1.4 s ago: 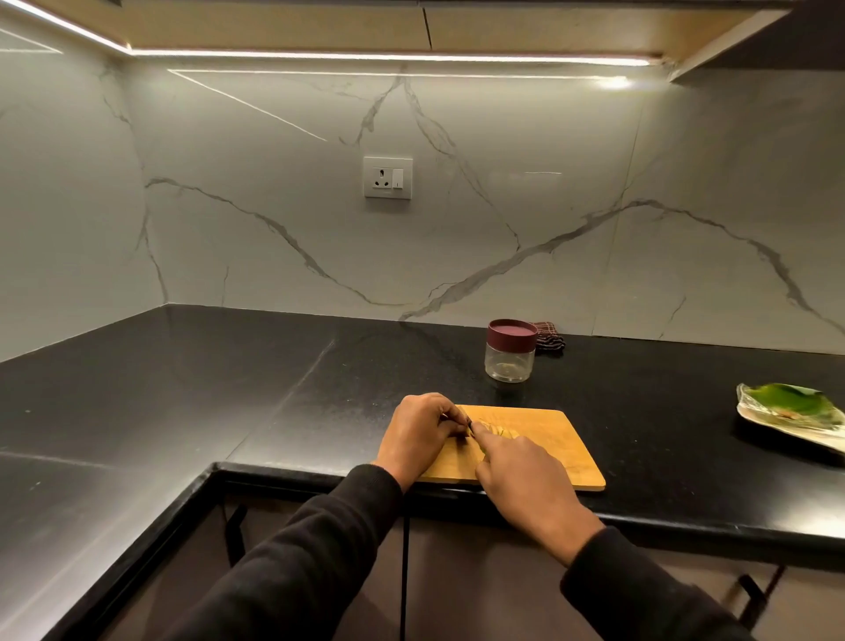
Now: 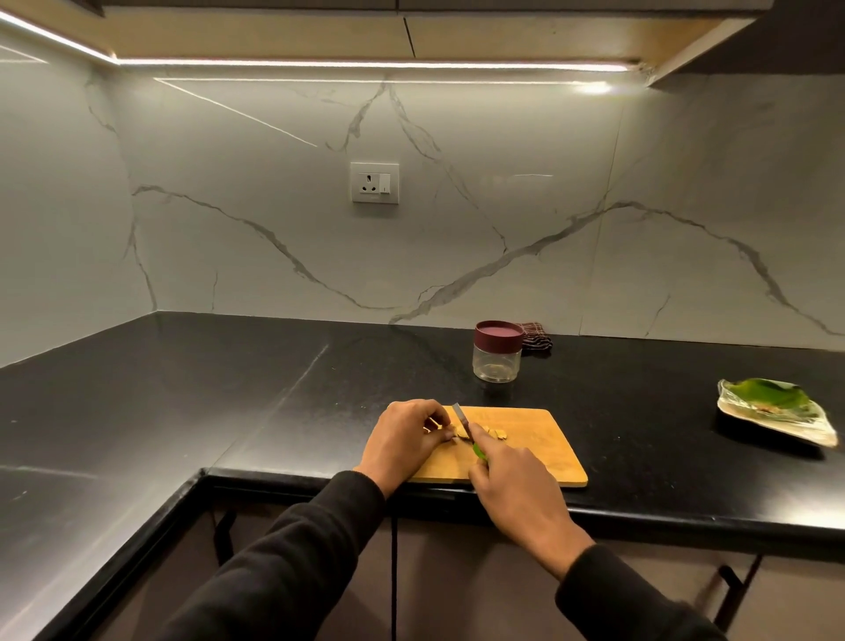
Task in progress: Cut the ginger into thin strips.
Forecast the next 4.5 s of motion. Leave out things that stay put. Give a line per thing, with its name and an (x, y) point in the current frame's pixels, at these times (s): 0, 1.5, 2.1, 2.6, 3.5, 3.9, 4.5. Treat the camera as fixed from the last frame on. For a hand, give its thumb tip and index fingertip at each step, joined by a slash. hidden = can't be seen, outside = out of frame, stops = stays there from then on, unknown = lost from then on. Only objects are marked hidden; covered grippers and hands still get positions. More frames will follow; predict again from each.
green-handled knife: (473, 440) (470, 446) (459, 433) (461, 435) (458, 430) (458, 445) (464, 451)
right hand: (471, 448)/(470, 402) (470, 447)/(465, 405) (465, 444)/(458, 401) (464, 446)/(459, 403) (462, 448)/(457, 407) (466, 464)/(458, 422) (471, 471)/(465, 423)

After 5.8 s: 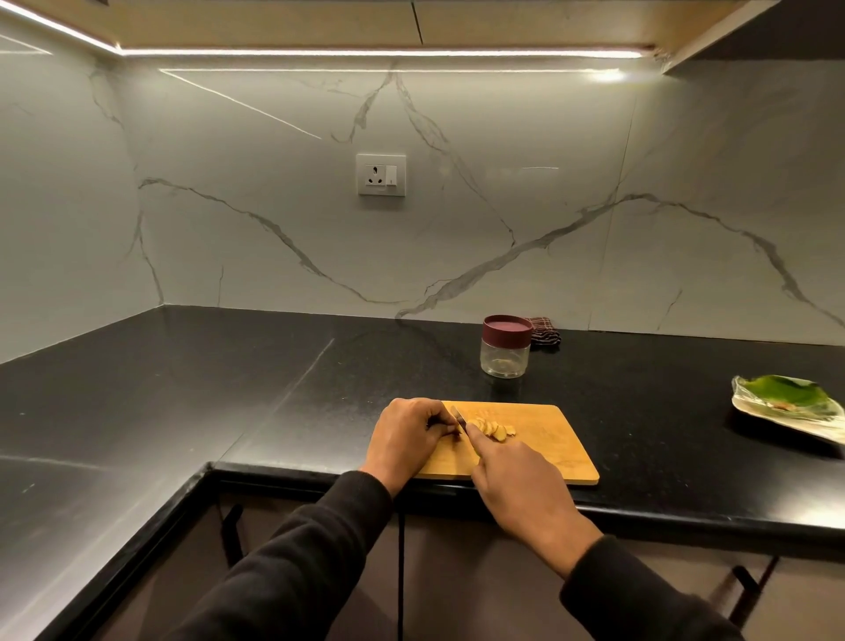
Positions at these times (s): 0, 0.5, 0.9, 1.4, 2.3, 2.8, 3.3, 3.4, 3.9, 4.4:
green-handled knife: (466, 434) (465, 434) (464, 434) (464, 433) (466, 446) (488, 462) (501, 453) stops
right hand: (472, 446)/(465, 402) (469, 446)/(462, 401) (471, 448)/(461, 404) (470, 448)/(461, 404) (474, 456)/(462, 409) (492, 477)/(480, 433) (507, 471)/(492, 428) (503, 469)/(495, 424) (498, 474)/(488, 427) (499, 466)/(489, 421)

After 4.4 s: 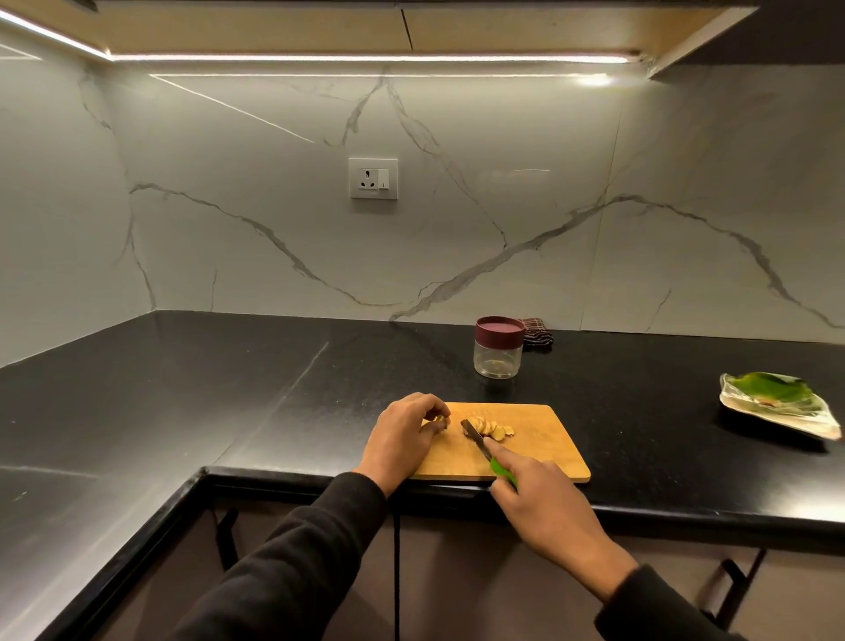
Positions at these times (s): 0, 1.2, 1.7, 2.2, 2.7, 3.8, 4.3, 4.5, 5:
green-handled knife: (488, 455) (487, 459) (489, 460) (498, 467) (497, 463) (529, 439) (541, 433) (545, 429) (539, 434)
ginger knob: (440, 423) (445, 429) (478, 423) (510, 417) (542, 412) stops
pile of ginger slices: (490, 428) (490, 428) (490, 428) (490, 428) (490, 428) (495, 432) (507, 431) (516, 431) (460, 409)
left hand: (442, 422)/(448, 412) (450, 425)/(448, 410) (463, 402)/(469, 394) (543, 399)/(542, 397) (529, 389)/(531, 385) (479, 438)/(491, 409) (524, 441)/(518, 406) (532, 440)/(529, 418) (468, 415)/(475, 410)
right hand: (492, 466)/(482, 421) (492, 472)/(482, 427) (496, 475)/(481, 427) (499, 478)/(485, 430) (501, 476)/(485, 428) (534, 449)/(525, 407) (544, 443)/(537, 405) (546, 440)/(545, 408) (541, 443)/(538, 403)

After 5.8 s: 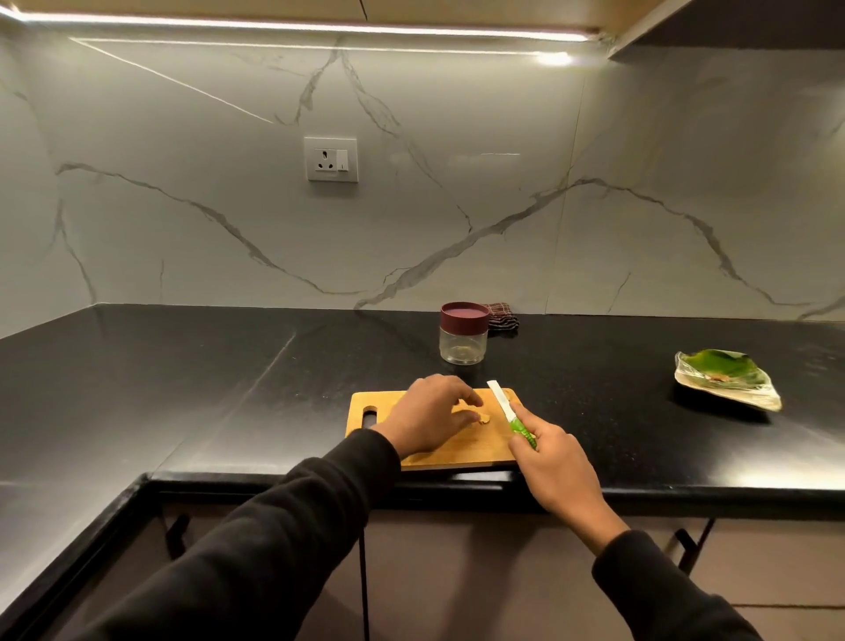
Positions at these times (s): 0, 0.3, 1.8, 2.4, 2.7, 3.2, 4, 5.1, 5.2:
green-handled knife: (511, 415) (509, 417) (451, 449) (453, 450) (456, 444) (464, 444) (445, 444) stops
ginger slice: (483, 419) (477, 420) (435, 433) stops
left hand: (477, 413)/(483, 400) (483, 419)/(494, 410) (435, 424)/(442, 421) (433, 425)/(439, 421) (434, 426)/(448, 420) (433, 425)/(439, 423) (432, 423)/(439, 421) (431, 422)/(452, 407) (431, 421)/(448, 404)
right hand: (512, 425)/(512, 392) (510, 428)/(511, 395) (451, 453)/(441, 406) (480, 473)/(457, 416) (484, 475)/(456, 415) (477, 461)/(468, 409) (453, 450)/(440, 407) (491, 493)/(454, 425) (492, 492)/(457, 424)

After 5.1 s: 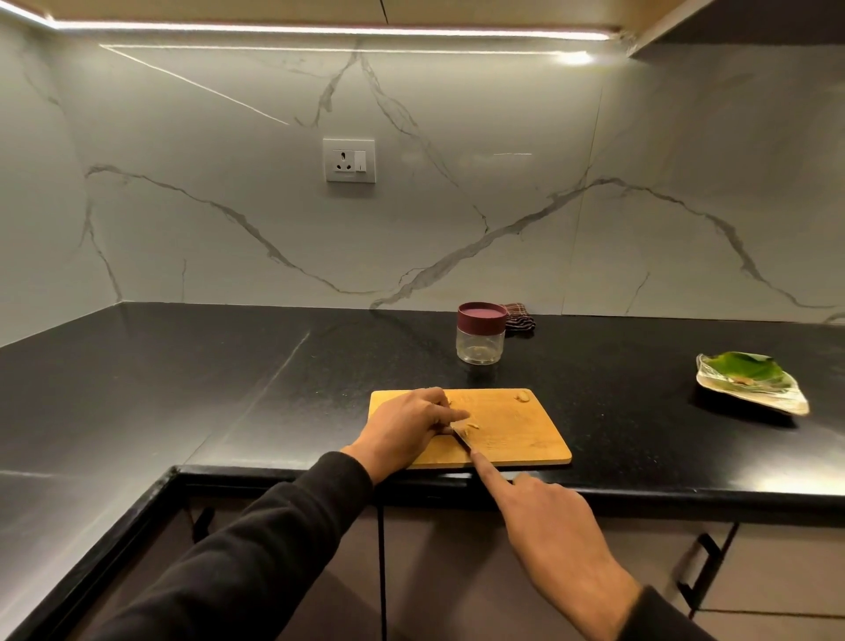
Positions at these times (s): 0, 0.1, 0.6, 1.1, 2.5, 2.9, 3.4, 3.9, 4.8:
green-handled knife: (465, 445) (466, 446) (487, 457) (473, 442) (475, 451) (480, 439) (486, 441) stops
ginger slice: (450, 432) (449, 432) (453, 434) (452, 434) (456, 432) (453, 433) (483, 424) stops
left hand: (450, 421)/(471, 406) (450, 420)/(467, 403) (451, 422)/(457, 423) (450, 422)/(457, 420) (449, 422)/(468, 418) (445, 418)/(449, 406) (433, 406)/(441, 399) (444, 398)/(451, 388) (450, 405)/(460, 390)
right hand: (512, 492)/(475, 424) (514, 491)/(478, 423) (498, 474)/(494, 437) (483, 453)/(476, 407) (516, 486)/(486, 429) (504, 462)/(492, 411) stops

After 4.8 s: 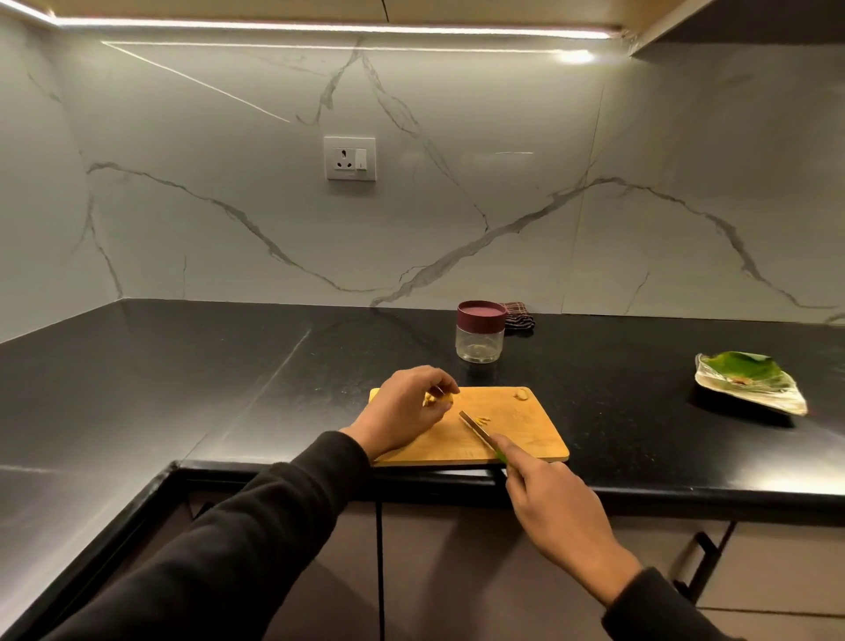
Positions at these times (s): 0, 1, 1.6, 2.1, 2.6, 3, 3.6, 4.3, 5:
green-handled knife: (486, 439) (473, 440) (458, 438) (459, 447) (457, 445) (457, 446) (477, 432) (458, 438) (455, 438)
ginger slice: (449, 398) (443, 430) stops
left hand: (448, 402)/(458, 388) (444, 430)/(446, 424) (444, 425)/(452, 422) (441, 424)/(446, 425) (442, 426)/(453, 417) (440, 429)/(465, 414) (440, 430)/(446, 426) (442, 423)/(451, 422) (443, 423)/(450, 423)
right hand: (505, 454)/(495, 410) (486, 466)/(481, 413) (461, 452)/(453, 406) (475, 477)/(464, 424) (504, 496)/(470, 427) (501, 495)/(470, 429) (496, 451)/(485, 403) (463, 453)/(457, 408) (460, 455)/(453, 408)

